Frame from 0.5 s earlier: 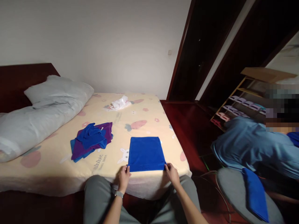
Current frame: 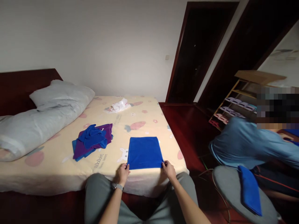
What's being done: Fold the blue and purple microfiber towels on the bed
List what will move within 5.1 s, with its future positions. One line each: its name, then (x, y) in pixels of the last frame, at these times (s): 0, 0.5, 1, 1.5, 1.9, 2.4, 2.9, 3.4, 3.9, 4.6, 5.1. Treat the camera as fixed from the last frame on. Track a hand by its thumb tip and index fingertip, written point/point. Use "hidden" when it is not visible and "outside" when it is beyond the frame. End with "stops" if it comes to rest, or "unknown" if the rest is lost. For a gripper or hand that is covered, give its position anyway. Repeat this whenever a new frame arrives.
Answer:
left hand: (128, 164)/(129, 166) (129, 164)/(129, 165) (128, 165)/(131, 162) (134, 172)/(136, 167) (130, 168)/(133, 167) (129, 167)/(133, 165) (130, 161)/(130, 157) (128, 159)/(128, 157) (130, 159)/(130, 157) (144, 170)/(145, 159) (130, 165)/(134, 158)
right hand: (163, 162)/(163, 163) (162, 162)/(162, 163) (163, 162)/(163, 163) (163, 162)/(163, 164) (163, 162)/(164, 163) (161, 168)/(157, 163) (162, 159)/(161, 158) (163, 157)/(162, 157) (163, 158)/(164, 158) (149, 168)/(148, 158) (162, 164)/(158, 157)

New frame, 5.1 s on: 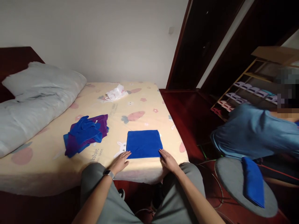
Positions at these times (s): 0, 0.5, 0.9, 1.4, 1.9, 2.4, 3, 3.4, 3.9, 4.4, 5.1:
blue microfiber towel: (144, 144) (144, 141) (144, 143) (145, 148) (144, 146) (144, 144) (144, 142) (144, 140) (144, 138) (144, 135) (145, 139)
left hand: (127, 161)/(132, 153) (127, 151)/(127, 148) (126, 150)/(126, 149) (131, 157)/(133, 152) (129, 155)/(130, 150) unknown
right hand: (163, 158)/(158, 150) (162, 150)/(162, 147) (163, 147)/(162, 147) (163, 153)/(161, 149) (162, 153)/(161, 147) (162, 146)/(161, 145) (159, 145)/(158, 140) (156, 148)/(152, 141) (158, 140)/(157, 137) (156, 134)/(159, 135) (159, 137)/(160, 137)

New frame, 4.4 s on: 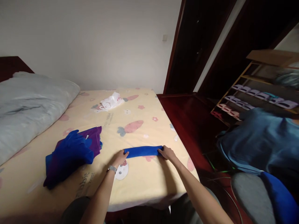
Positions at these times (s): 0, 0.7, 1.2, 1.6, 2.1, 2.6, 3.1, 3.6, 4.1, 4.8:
blue microfiber towel: (144, 151) (146, 156) (144, 155) (152, 156) (240, 152) (260, 186) (262, 194) stops
blue microfiber towel: (73, 148) (73, 148) (73, 148) (73, 148) (73, 148) (73, 148) (73, 148) (73, 150) (76, 150) (140, 200)
left hand: (130, 152)/(128, 154) (129, 156)/(126, 155) (125, 185)/(127, 180) (123, 184)/(125, 180) (124, 181)/(124, 177) (124, 181)/(124, 176) (119, 194)/(122, 188) (86, 158)/(86, 162) (75, 160)/(72, 170) outside
right hand: (158, 149)/(162, 150) (163, 153)/(163, 152) (159, 162)/(155, 151) (171, 164)/(166, 157) (269, 164)/(268, 158) (279, 211)/(273, 200) (255, 218)/(259, 204) unknown

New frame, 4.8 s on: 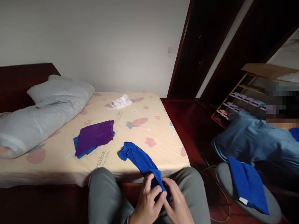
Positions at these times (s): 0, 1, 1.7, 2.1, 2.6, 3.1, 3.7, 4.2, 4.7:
blue microfiber towel: (144, 163) (149, 173) (185, 192) (162, 167) (152, 155) (149, 154) stops
left hand: (161, 193)/(162, 192) (173, 204)/(167, 195) (121, 169)/(122, 169) (114, 151)/(110, 152) (126, 133)/(126, 133) (113, 151)/(110, 152) (112, 158)/(111, 160) (145, 158)/(146, 152) (194, 173)/(193, 163)
right hand: (162, 194)/(160, 181) (174, 187)/(175, 196) unknown

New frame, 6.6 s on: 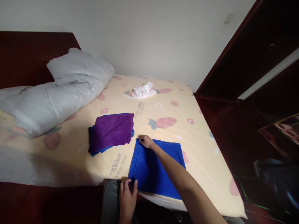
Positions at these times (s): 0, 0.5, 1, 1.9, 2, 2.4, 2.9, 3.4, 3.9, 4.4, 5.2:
blue microfiber towel: (155, 169) (158, 170) (185, 178) outside outside outside hidden outside hidden (194, 209) (189, 180)
left hand: (135, 182)/(132, 181) (136, 179)/(134, 180) (160, 162)/(161, 162) outside (215, 223)/(218, 219) outside outside outside/(206, 219) outside (170, 151)/(166, 149) (161, 153)/(160, 151)
right hand: (140, 142)/(138, 142) (146, 135)/(144, 136) (212, 169)/(199, 162) unknown

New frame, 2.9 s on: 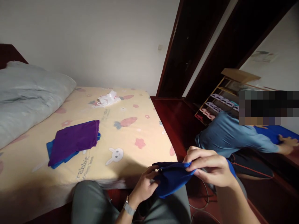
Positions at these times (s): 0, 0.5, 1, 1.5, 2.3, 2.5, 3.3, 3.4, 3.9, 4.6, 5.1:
blue microfiber towel: (173, 177) (165, 172) (156, 171) (139, 168) (136, 153) (139, 153) (137, 142) (137, 143) (137, 144) (136, 149) (136, 153)
left hand: (159, 180)/(164, 175) (137, 167)/(137, 166) (110, 173)/(111, 171) (121, 138)/(120, 139) (118, 142)/(118, 142) (110, 150)/(108, 150) (119, 163)/(118, 162) (119, 163)/(118, 163) (121, 161)/(120, 163) (118, 166)/(117, 170) (117, 169)/(115, 173)
right hand: (195, 171)/(187, 171) (198, 153)/(194, 151) (202, 167)/(198, 163) (160, 140)/(159, 137) (157, 139)/(156, 140) (169, 146)/(167, 144) (155, 156)/(156, 155) (157, 159)/(157, 158) (156, 157)/(156, 160) (156, 162)/(158, 165) (156, 166)/(158, 169)

